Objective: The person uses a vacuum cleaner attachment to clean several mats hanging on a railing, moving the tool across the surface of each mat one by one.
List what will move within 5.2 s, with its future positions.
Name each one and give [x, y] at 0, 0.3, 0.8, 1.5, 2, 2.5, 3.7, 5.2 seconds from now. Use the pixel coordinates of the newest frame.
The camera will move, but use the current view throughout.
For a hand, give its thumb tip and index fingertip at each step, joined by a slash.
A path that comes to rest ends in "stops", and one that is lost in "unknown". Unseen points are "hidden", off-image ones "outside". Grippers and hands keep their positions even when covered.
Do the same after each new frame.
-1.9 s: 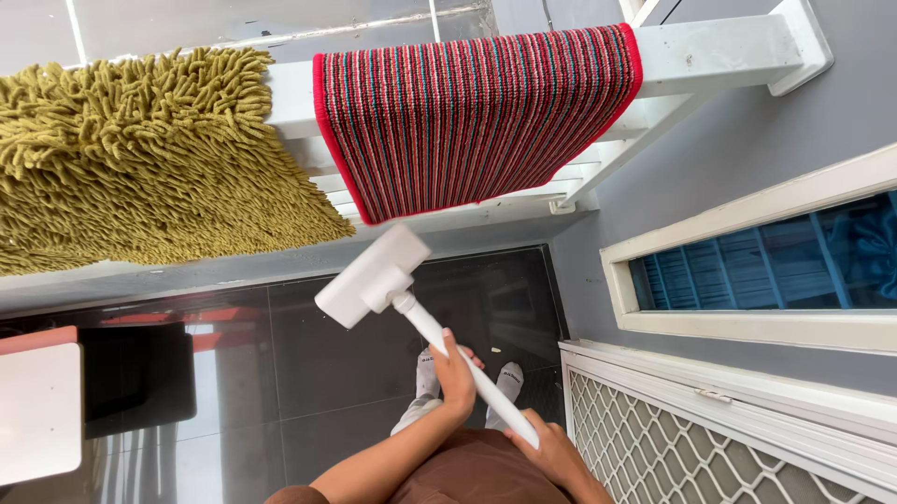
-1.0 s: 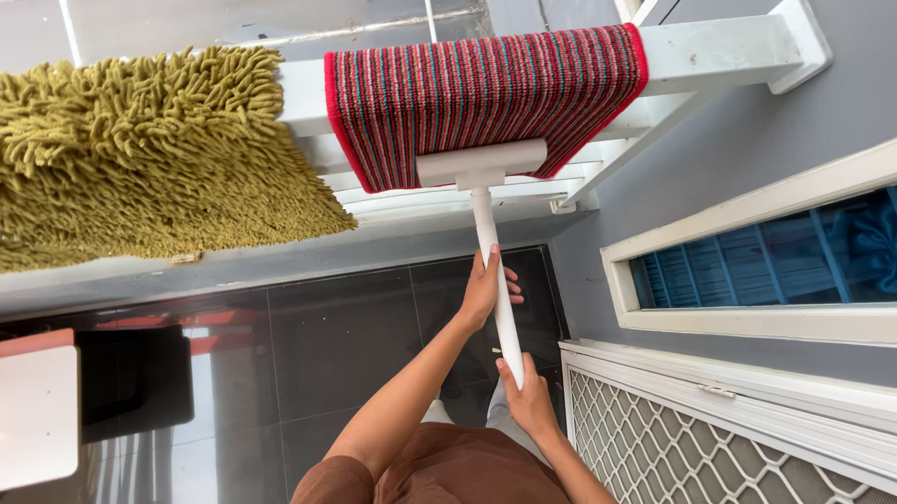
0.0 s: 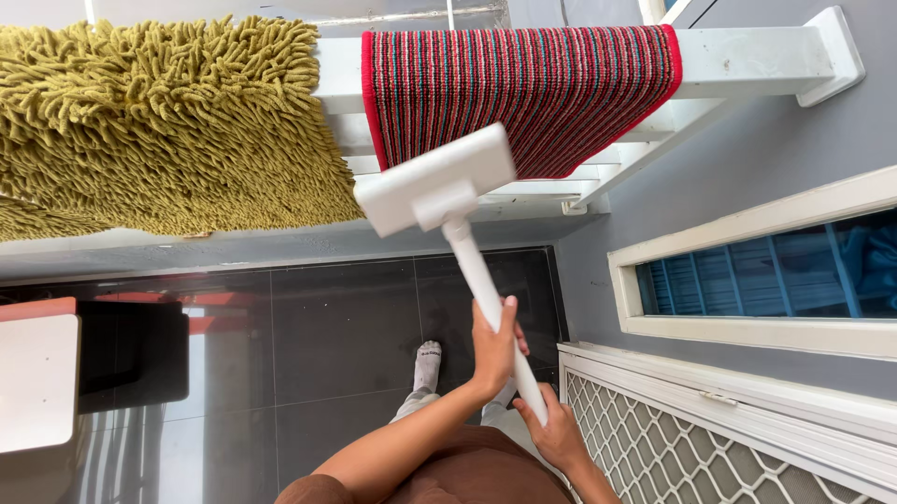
white vacuum attachment with tube: [474, 266] [543, 196] [514, 220] [508, 238] [501, 248] [490, 254] [463, 206] [450, 240]
left hand: [511, 299]/[504, 302] [553, 240]/[553, 258] [529, 237]/[530, 252] [520, 253]/[522, 271] [515, 261]/[515, 279] [502, 261]/[498, 278] [482, 243]/[481, 255] [466, 269]/[438, 241]
right hand: [518, 400]/[526, 395] [527, 353]/[527, 362] [517, 343]/[520, 354] [512, 356]/[518, 367] [508, 357]/[515, 370] [499, 349]/[505, 368] [463, 351]/[462, 363] [453, 383]/[460, 391]

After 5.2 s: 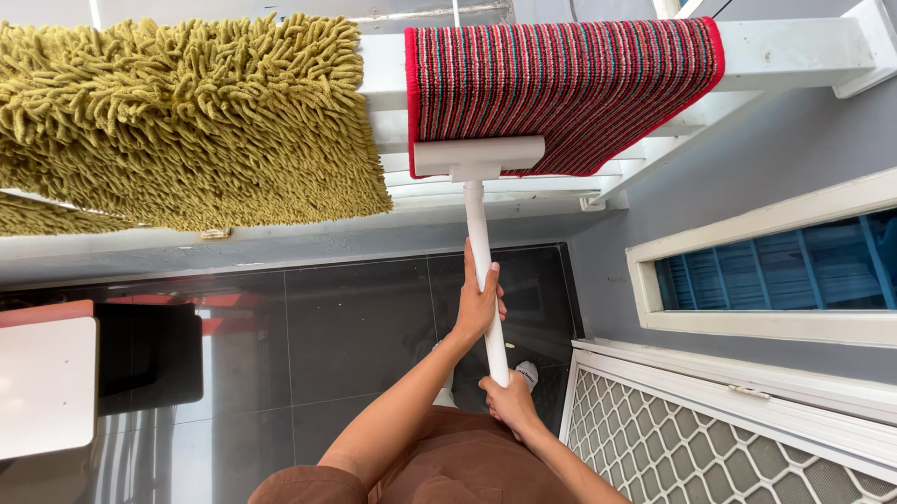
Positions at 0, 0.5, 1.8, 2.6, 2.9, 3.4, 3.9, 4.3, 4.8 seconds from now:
white vacuum attachment with tube: [478, 238] [479, 239] [462, 255] [473, 258] [474, 265] [489, 177] [532, 185] [623, 165] [666, 151]
left hand: [496, 266]/[465, 239] [497, 268]/[467, 241] [480, 274]/[450, 256] [492, 283]/[459, 258] [495, 297]/[459, 268] [513, 210]/[470, 165] [553, 210]/[519, 172] [647, 186]/[608, 150] [685, 171]/[642, 137]
right hand: [482, 382]/[489, 389] [482, 384]/[489, 391] [475, 384]/[482, 389] [484, 402]/[490, 407] [494, 417]/[498, 422] [515, 351]/[493, 369] [569, 384]/[522, 373] [649, 351]/[597, 347] [670, 320]/[622, 330]

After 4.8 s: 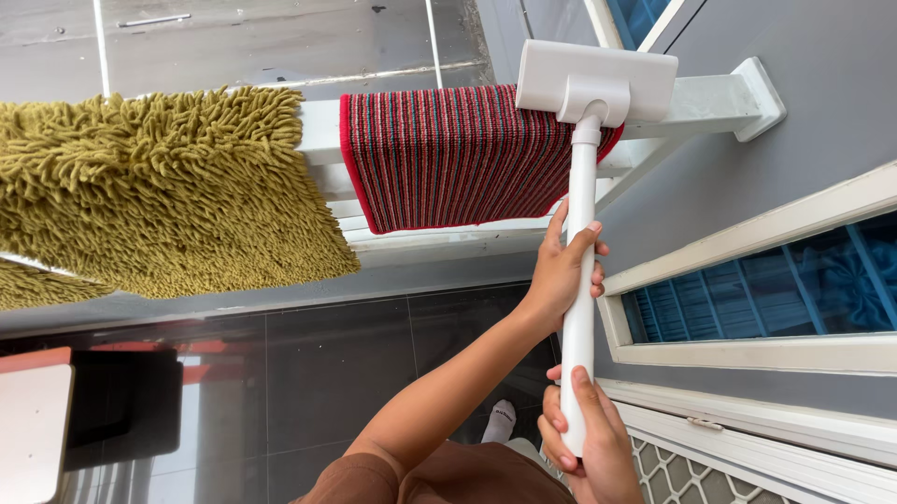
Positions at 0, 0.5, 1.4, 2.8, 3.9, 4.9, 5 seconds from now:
white vacuum attachment with tube: [582, 210] [468, 215] [251, 230] [263, 226] [289, 264] [299, 279] [301, 278]
left hand: [598, 228]/[569, 195] [481, 236]/[462, 206] [273, 248]/[251, 218] [255, 271]/[251, 225] [287, 307]/[271, 268] [306, 310]/[286, 282] [308, 311]/[287, 281]
right hand: [588, 369]/[549, 377] [487, 385]/[463, 398] [321, 383]/[313, 404] [264, 379]/[257, 402] [285, 396]/[296, 411] [296, 393]/[305, 417] [298, 393]/[306, 417]

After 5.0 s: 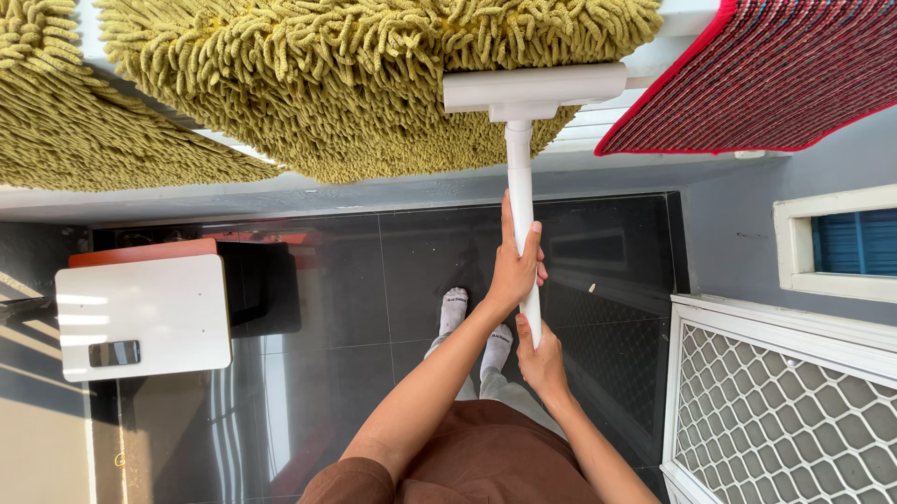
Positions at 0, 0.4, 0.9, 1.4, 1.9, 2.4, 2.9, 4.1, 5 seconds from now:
white vacuum attachment with tube: [520, 189] [516, 202] [510, 216] [503, 219] [500, 235] [509, 244] [537, 216] [450, 163] [430, 156]
left hand: [539, 228]/[504, 192] [532, 235]/[502, 203] [530, 266]/[509, 244] [522, 258]/[494, 237] [519, 268]/[491, 248] [535, 280]/[518, 267] [566, 278]/[520, 230] [472, 228]/[433, 177] [438, 223]/[420, 168]
right hand: [521, 316]/[517, 338] [521, 324]/[518, 352] [526, 318]/[527, 345] [517, 306]/[519, 333] [515, 312]/[515, 340] [535, 353]/[534, 378] [551, 372]/[534, 376] [470, 343]/[461, 346] [450, 339]/[443, 351]

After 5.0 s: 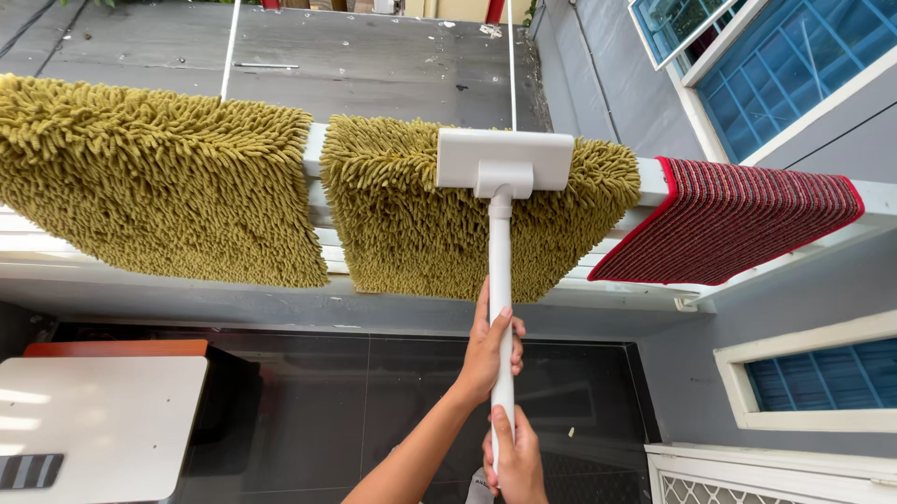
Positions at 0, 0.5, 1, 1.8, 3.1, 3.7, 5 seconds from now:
white vacuum attachment with tube: [500, 269] [590, 281] [612, 279] [494, 262] [616, 272] [490, 253] [553, 245]
left hand: [510, 310]/[492, 276] [598, 306]/[581, 276] [624, 299]/[601, 272] [511, 278]/[480, 260] [627, 295]/[595, 268] [508, 276]/[476, 253] [583, 299]/[579, 315]
right hand: [499, 408]/[487, 423] [583, 420]/[558, 408] [624, 428]/[620, 384] [569, 389]/[530, 374] [609, 425]/[636, 392] [531, 411]/[538, 371] [575, 412]/[601, 370]

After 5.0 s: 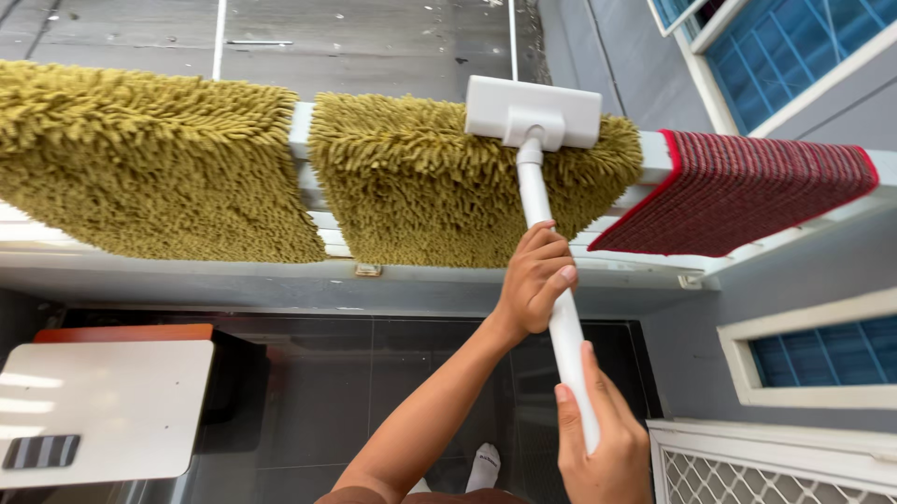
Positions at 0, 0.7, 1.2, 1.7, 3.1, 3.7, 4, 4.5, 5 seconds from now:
white vacuum attachment with tube: [538, 217] [371, 215] [472, 226] [355, 224] [574, 241] [442, 230] [393, 214] [371, 220] [496, 222]
left hand: [570, 272]/[567, 288] [409, 228]/[344, 182] [505, 238]/[461, 204] [387, 233]/[344, 207] [595, 251]/[552, 217] [467, 247]/[428, 214] [417, 229]/[381, 199] [389, 238]/[365, 209] [501, 242]/[487, 211]
right hand: [565, 388]/[590, 345] [426, 362]/[440, 312] [502, 393]/[525, 347] [404, 388]/[416, 336] [567, 385]/[572, 409] [471, 377]/[479, 404] [422, 359]/[430, 384] [388, 379]/[398, 393] [485, 374]/[482, 400]

